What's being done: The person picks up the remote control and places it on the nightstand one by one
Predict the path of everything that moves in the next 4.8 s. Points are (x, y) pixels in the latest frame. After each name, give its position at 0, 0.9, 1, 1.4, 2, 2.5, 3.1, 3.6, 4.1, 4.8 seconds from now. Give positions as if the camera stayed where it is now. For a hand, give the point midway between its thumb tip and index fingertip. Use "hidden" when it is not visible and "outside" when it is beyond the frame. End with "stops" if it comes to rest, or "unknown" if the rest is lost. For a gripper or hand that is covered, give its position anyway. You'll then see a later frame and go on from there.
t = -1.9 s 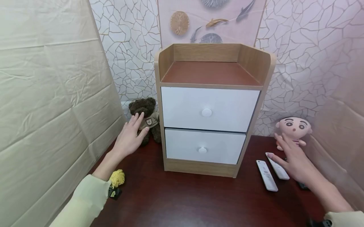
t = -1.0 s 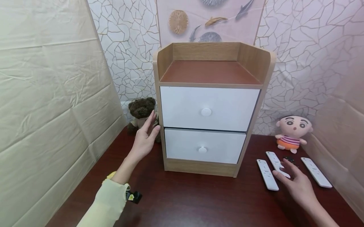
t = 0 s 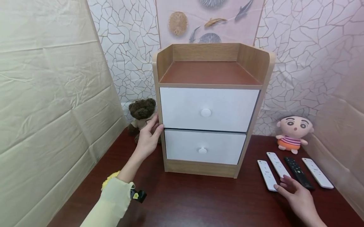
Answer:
white remote control: (267, 175) (267, 175) (267, 175) (268, 175) (267, 174) (268, 175) (276, 170) (288, 159) (296, 153) (288, 144)
right hand: (281, 178) (275, 183) (274, 183) (274, 183) (277, 183) (278, 185) (289, 182) (299, 172) (310, 168) (306, 163)

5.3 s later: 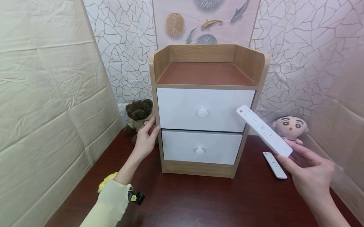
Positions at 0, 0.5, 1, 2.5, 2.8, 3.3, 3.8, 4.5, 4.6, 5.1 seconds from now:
white remote control: (264, 131) (241, 107) (229, 89) (184, 72) (183, 73) (182, 74) stops
right hand: (284, 148) (262, 122) (248, 102) (191, 79) (188, 80) (183, 80) (186, 76) (184, 77) (184, 77) (207, 91)

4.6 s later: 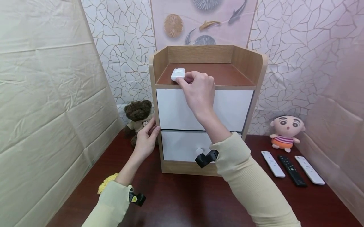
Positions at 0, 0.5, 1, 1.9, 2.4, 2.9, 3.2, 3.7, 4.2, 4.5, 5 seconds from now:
right hand: (184, 78) (206, 91) (244, 128) (294, 162) (290, 167) (287, 170) (285, 170) (282, 170) (282, 170) (282, 171) (284, 173)

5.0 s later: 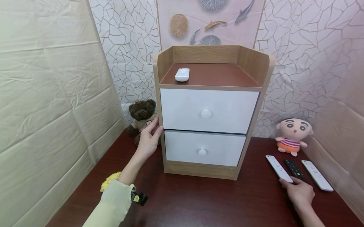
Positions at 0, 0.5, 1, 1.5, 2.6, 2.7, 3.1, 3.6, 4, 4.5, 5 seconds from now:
white remote control: (279, 169) (282, 171) (294, 167) (302, 162) (291, 145) (289, 144) (272, 131) (238, 105) (223, 87) (212, 76) (207, 76)
right hand: (289, 178) (293, 178) (307, 176) (316, 174) (312, 160) (310, 158) (293, 145) (259, 118) (240, 101) (224, 85) (215, 79)

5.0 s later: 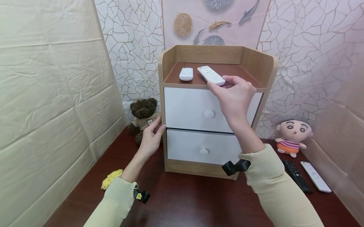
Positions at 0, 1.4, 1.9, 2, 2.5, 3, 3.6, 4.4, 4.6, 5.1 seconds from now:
right hand: (219, 79) (212, 79) (212, 78) (213, 78) (237, 96) (280, 145) (312, 170) (319, 186) (317, 186) (312, 189)

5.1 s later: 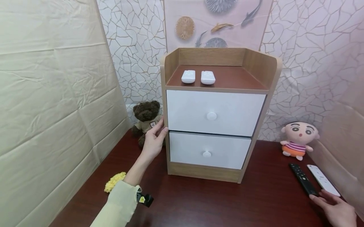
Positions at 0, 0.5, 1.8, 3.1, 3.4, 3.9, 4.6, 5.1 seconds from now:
black remote control: (304, 180) (304, 180) (308, 183) (314, 183) (321, 180) (323, 166) (311, 148) (310, 131)
right hand: (320, 193) (317, 193) (317, 195) (328, 191) (334, 189) (336, 176) (326, 159) (324, 146)

